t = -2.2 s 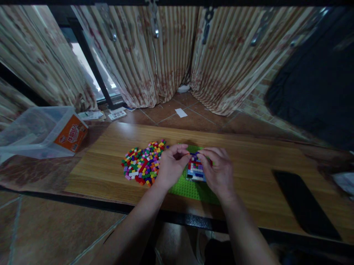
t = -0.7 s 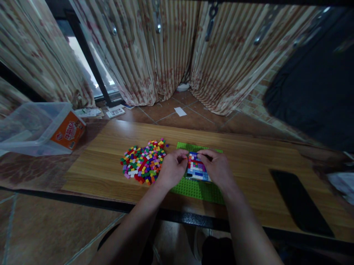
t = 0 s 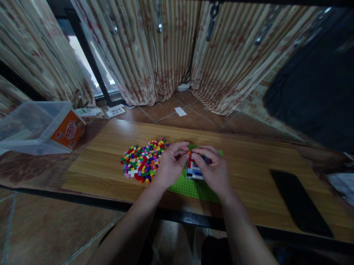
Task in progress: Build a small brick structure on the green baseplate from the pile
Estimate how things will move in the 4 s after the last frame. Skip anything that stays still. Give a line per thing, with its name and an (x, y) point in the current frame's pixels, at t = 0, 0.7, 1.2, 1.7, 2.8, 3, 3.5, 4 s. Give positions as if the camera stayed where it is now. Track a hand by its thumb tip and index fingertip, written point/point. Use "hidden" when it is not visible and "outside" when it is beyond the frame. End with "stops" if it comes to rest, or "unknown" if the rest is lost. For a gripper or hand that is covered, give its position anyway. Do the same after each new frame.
small red brick: (189, 153) (202, 155) (198, 156) (198, 156) hidden hidden hidden hidden
small dark blue brick: (168, 145) (168, 145) (168, 145) (168, 145) (168, 146) (173, 147) (193, 151) (197, 154)
left hand: (189, 156)/(190, 146) (185, 157)/(188, 148) (187, 158)/(191, 149) (187, 159)/(191, 149) (166, 147)/(169, 146) (165, 146)/(168, 147) (192, 152)/(193, 151) (196, 154)/(196, 152)
right hand: (194, 155)/(191, 153) (205, 154)/(202, 156) (201, 154)/(198, 155) (200, 154)/(198, 156) (203, 153)/(199, 155) (204, 153)/(199, 155) (206, 152)/(201, 149) (201, 154)/(197, 153)

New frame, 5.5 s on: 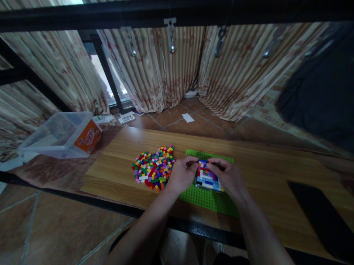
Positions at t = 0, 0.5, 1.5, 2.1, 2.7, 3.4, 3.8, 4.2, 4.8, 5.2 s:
small purple brick: hidden hidden (199, 159) (205, 164) (207, 163) (221, 161) (216, 161) (209, 165) (206, 164) (206, 164)
left hand: (196, 164)/(200, 161) (171, 150)/(173, 145) (200, 161)/(200, 157) (207, 166)/(205, 157) (206, 165)/(205, 160) (198, 162)/(197, 159) (198, 162)/(198, 159) (199, 163)/(198, 161) (200, 166)/(201, 164) (200, 167)/(202, 165)
right hand: (207, 164)/(206, 162) (211, 160)/(208, 162) (218, 159)/(212, 157) (208, 167)/(202, 164) (215, 164)/(211, 156) (222, 162)/(216, 157) (220, 163)/(215, 161) (212, 166)/(210, 164) (208, 166)/(209, 159) (208, 166)/(209, 158)

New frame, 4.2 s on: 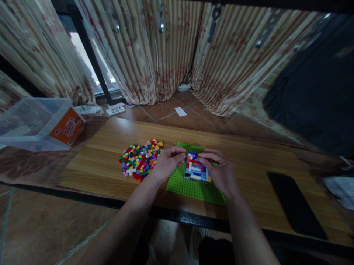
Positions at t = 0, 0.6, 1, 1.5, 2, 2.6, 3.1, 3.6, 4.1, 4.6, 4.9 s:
small pink brick: hidden hidden hidden hidden (185, 153) (190, 155) (197, 158) (194, 157) (192, 158) (191, 158) hidden
left hand: (188, 156)/(187, 153) (189, 159)/(189, 156) (189, 159)/(191, 157) (189, 160)/(192, 158) (188, 157)/(188, 151) (192, 159)/(190, 147) (184, 157)/(184, 151) (186, 160)/(189, 155) (189, 163)/(193, 158) (189, 163)/(194, 161) (181, 159)/(186, 155)
right hand: (201, 158)/(198, 156) (197, 158)/(197, 152) (196, 158)/(198, 151) (196, 158)/(197, 151) (206, 150)/(205, 148) (192, 157)/(186, 153) (200, 158)/(198, 156) (195, 159)/(195, 155) (194, 159)/(196, 151) (194, 159)/(195, 152) (200, 154)/(200, 150)

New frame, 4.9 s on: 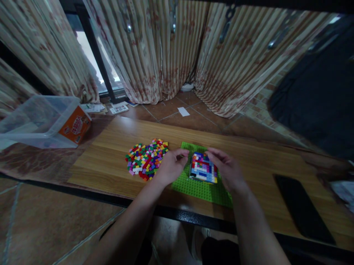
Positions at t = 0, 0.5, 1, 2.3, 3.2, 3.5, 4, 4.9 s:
small yellow brick: hidden hidden hidden (210, 154) (204, 159) (209, 156) (202, 154) (203, 155)
left hand: (187, 159)/(191, 155) (168, 158)/(174, 157) (169, 164)/(173, 166) (198, 155)/(196, 149) (194, 158)/(194, 155) (194, 159)/(194, 155) (194, 159)/(194, 156) (194, 161)/(197, 156)
right hand: (207, 155)/(206, 150) (213, 150)/(211, 150) (211, 151)/(209, 151) (211, 156)/(209, 154) (205, 160)/(203, 155) (209, 159)/(207, 154) (204, 153)/(200, 153) (207, 149)/(201, 152)

